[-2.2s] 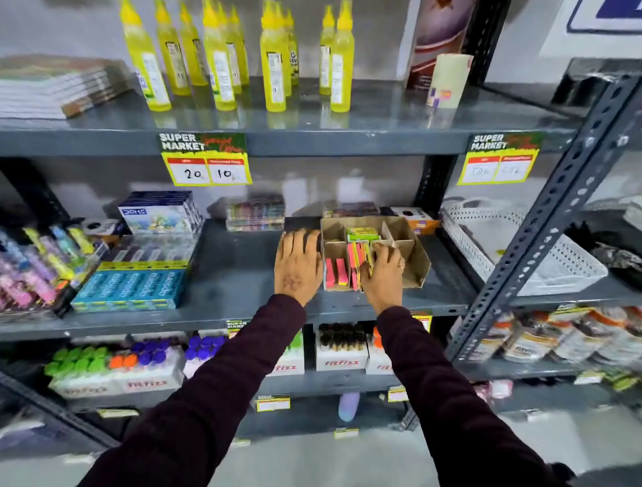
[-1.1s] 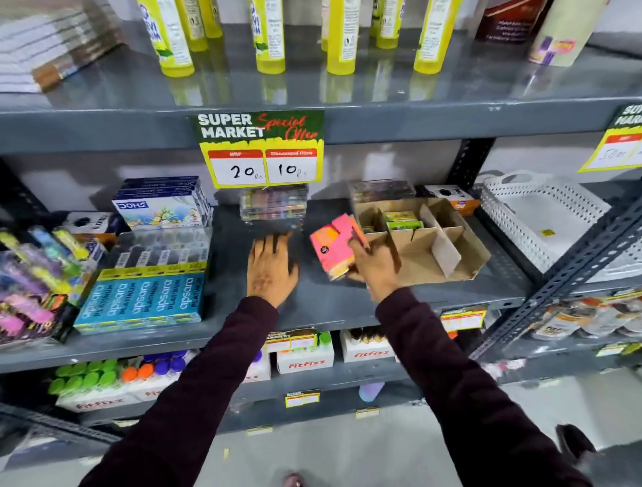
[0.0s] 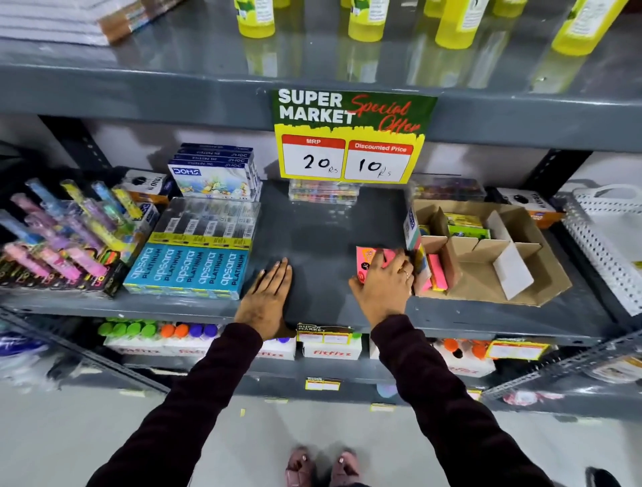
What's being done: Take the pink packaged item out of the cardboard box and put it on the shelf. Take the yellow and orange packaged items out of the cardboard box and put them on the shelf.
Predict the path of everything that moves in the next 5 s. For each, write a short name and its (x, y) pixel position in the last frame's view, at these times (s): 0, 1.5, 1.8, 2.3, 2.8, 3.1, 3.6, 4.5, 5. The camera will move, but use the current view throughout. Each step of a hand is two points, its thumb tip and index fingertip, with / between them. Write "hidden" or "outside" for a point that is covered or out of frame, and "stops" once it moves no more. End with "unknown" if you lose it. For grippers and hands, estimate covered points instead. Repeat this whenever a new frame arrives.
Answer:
pink sticky note pack: (374, 264) (304, 235) (304, 235) (304, 235) (304, 235) (304, 235) hidden hidden hidden
orange sticky note pack: hidden (375, 261) (361, 224) (361, 234) (365, 235) (365, 235) (365, 235) hidden hidden
yellow sticky note pack: hidden hidden (359, 255) (359, 255) (361, 254) (308, 232) (308, 235) (316, 234) (316, 234)
pink sticky note pack: hidden hidden hidden hidden hidden (387, 273) (387, 273) (363, 228) (368, 235)
left hand: (297, 319)/(287, 263) (296, 333)/(286, 271) (295, 334)/(286, 274) (294, 334)/(286, 273) (294, 329)/(286, 267) stops
right hand: (352, 278)/(384, 253) (363, 271)/(386, 252) (348, 235)/(368, 214) (365, 239)/(384, 226) (349, 268)/(386, 245) (301, 249)/(330, 219) (308, 245)/(341, 225) (351, 239)/(375, 217) (370, 255)/(393, 242)

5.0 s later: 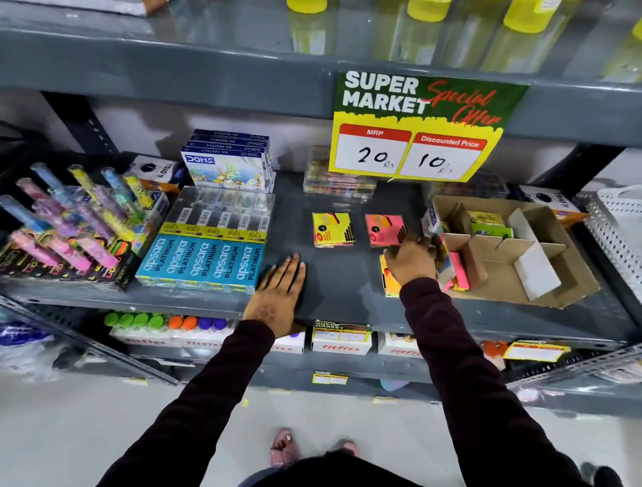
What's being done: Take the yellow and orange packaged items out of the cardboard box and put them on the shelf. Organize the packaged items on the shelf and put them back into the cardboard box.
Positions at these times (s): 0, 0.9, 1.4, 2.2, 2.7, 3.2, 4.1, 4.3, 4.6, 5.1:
orange sticky note pack: (394, 272) (342, 265) stops
left hand: (308, 322)/(299, 261) (302, 309)/(299, 258) (307, 316)/(299, 260) (306, 318)/(299, 261) (303, 316)/(300, 260) (302, 315)/(299, 260) (311, 321)/(299, 260) stops
right hand: (388, 251)/(413, 237) (326, 274)/(359, 244) (377, 266)/(404, 246) (380, 279)/(413, 263) (380, 279)/(412, 263) (380, 279)/(411, 261) (365, 240)/(405, 227) (367, 237)/(403, 221) (348, 227)/(386, 217) (316, 241)/(353, 218)

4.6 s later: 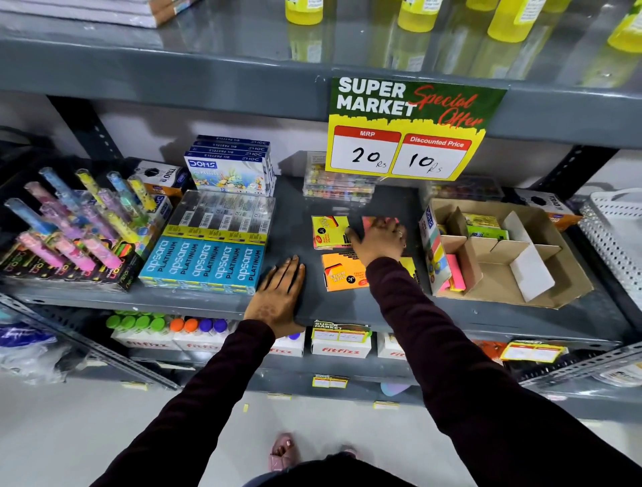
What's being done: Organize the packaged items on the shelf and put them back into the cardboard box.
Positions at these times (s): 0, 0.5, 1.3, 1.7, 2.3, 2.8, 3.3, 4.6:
yellow sticky note pack: (331, 231) (329, 230) (347, 239) (347, 239) (347, 239) (347, 239) (347, 212) hidden
pink sticky note pack: (379, 228) (383, 231) (379, 228) (376, 212) (346, 214) (327, 225) (333, 231) (333, 231)
right hand: (348, 230)/(385, 220) (316, 244)/(352, 221) (370, 229)/(399, 224) (356, 220)/(391, 205) (331, 221)/(361, 215) (310, 224)/(332, 214) (335, 223)/(371, 215) (364, 239)/(396, 231)

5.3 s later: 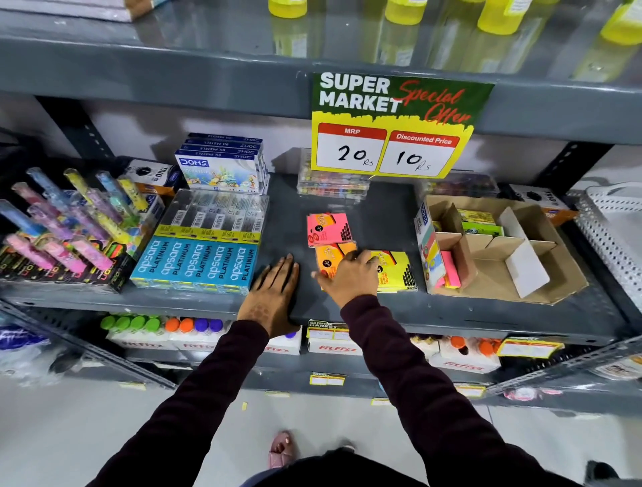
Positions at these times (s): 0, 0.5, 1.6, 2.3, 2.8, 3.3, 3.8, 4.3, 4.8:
orange sticky note pack: (335, 259) (333, 266) (500, 256) (489, 275) (489, 275) hidden hidden hidden hidden
yellow sticky note pack: (391, 270) (391, 270) (391, 270) (391, 270) (399, 257) (495, 259) (500, 276) stops
pink sticky note pack: (328, 228) (328, 228) (328, 228) (328, 228) (328, 228) (328, 228) (328, 228) (326, 227) (452, 242)
right hand: (315, 274)/(356, 259) (314, 288)/(351, 260) (475, 264)/(503, 262) (390, 266)/(408, 258) (387, 273)/(425, 255) (478, 268)/(505, 259) (443, 240)/(450, 239) (308, 242)/(346, 222) (430, 262)/(485, 247)

